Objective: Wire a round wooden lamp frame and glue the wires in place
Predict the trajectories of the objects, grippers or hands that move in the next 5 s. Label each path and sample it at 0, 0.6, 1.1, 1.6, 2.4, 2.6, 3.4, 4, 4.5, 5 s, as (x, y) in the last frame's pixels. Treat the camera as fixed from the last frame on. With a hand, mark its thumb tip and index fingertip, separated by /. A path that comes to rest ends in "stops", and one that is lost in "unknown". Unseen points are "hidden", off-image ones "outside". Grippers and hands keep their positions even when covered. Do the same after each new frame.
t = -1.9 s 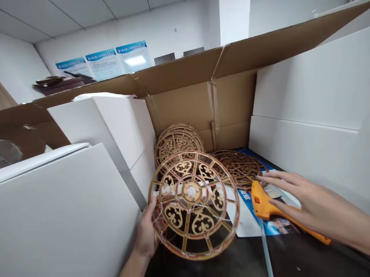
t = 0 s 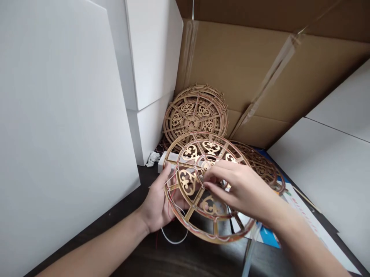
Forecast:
round wooden lamp frame with wires: (208, 177) (200, 178) (199, 178) (202, 178) stops
left hand: (173, 166)/(193, 169) (164, 169)/(179, 170) (190, 255)/(202, 191) (175, 202)/(196, 189) (179, 193)/(195, 188) (180, 193)/(197, 186) (174, 196)/(197, 186) stops
right hand: (207, 182)/(207, 186) (198, 182)/(199, 184) (197, 182)/(198, 184) (198, 181)/(200, 182) (198, 182)/(200, 183) (199, 181)/(200, 182) (204, 178)/(201, 180) (205, 177)/(200, 179) (205, 175)/(205, 179) (203, 177)/(202, 179)

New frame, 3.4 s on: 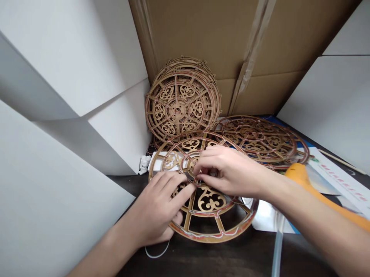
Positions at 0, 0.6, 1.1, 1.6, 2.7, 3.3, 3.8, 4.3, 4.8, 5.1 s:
right hand: (201, 175)/(198, 179) (202, 173)/(197, 178) (202, 172)/(202, 176) (201, 173)/(199, 177) (203, 165)/(202, 171) (200, 163)/(198, 164) (204, 175)/(198, 181) (212, 174)/(203, 182) (213, 175)/(200, 180) (207, 181)/(202, 186)

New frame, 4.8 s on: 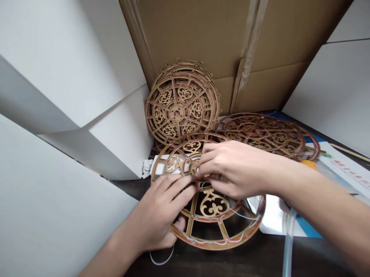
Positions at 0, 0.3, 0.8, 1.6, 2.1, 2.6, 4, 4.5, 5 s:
round wooden lamp frame with wires: (205, 175) (204, 176) (203, 176) (202, 176) (201, 176) (200, 175) (215, 159) (220, 172) (225, 178)
left hand: (174, 213)/(198, 190) (174, 214)/(197, 190) (174, 215)/(198, 190) (172, 214)/(198, 189) (173, 214)/(196, 190) (173, 214)/(195, 191) (174, 185)/(106, 144) (172, 188)/(87, 144) (176, 200)/(87, 155)
right hand: (214, 177)/(201, 183) (208, 184)/(203, 189) (206, 187)/(211, 189) (206, 183)/(203, 189) (206, 183)/(203, 188) (207, 164)/(201, 166) unknown

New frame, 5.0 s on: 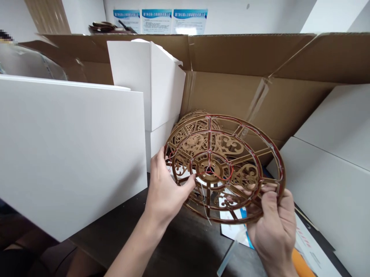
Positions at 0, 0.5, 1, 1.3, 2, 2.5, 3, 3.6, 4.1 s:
round wooden lamp frame with wires: (212, 168) (212, 171) (211, 173) (210, 174) (217, 175) (219, 179) (211, 184) (208, 184) (206, 181)
left hand: (192, 173)/(167, 145) (192, 175)/(168, 147) (196, 175)/(171, 147) (196, 176)/(172, 151) (189, 168)/(180, 157) (196, 185)/(203, 181) (198, 190)/(203, 181) (198, 190)/(203, 181) (195, 187)/(199, 181)
right hand: (266, 187)/(264, 189) (266, 195)/(265, 194) (259, 188)/(259, 191) (256, 187)/(257, 190) (259, 181)/(259, 185) (289, 182)/(285, 176) (210, 190)/(212, 189) (208, 189)/(212, 192) (208, 190)/(209, 189)

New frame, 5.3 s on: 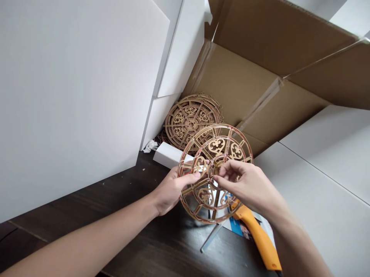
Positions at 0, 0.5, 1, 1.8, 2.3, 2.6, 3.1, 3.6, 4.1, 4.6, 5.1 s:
round wooden lamp frame with wires: (217, 171) (196, 171) stops
left hand: (205, 174)/(211, 168) (182, 164)/(189, 164) (172, 162)/(163, 144) (171, 186)/(192, 174) (170, 180)/(191, 173) stops
right hand: (216, 178)/(221, 182) (196, 171)/(197, 175) (198, 172)/(197, 174) (197, 169)/(197, 173) (202, 171)/(197, 173) (202, 170)/(196, 171) (202, 167)/(199, 171) (203, 164)/(196, 166) (205, 169)/(200, 172) (205, 167)/(198, 166) (201, 172)/(192, 171)

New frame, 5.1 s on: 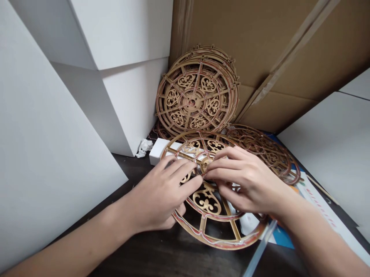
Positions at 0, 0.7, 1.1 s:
right hand: (218, 180)/(204, 179) (219, 177)/(204, 178) (218, 169)/(209, 174)

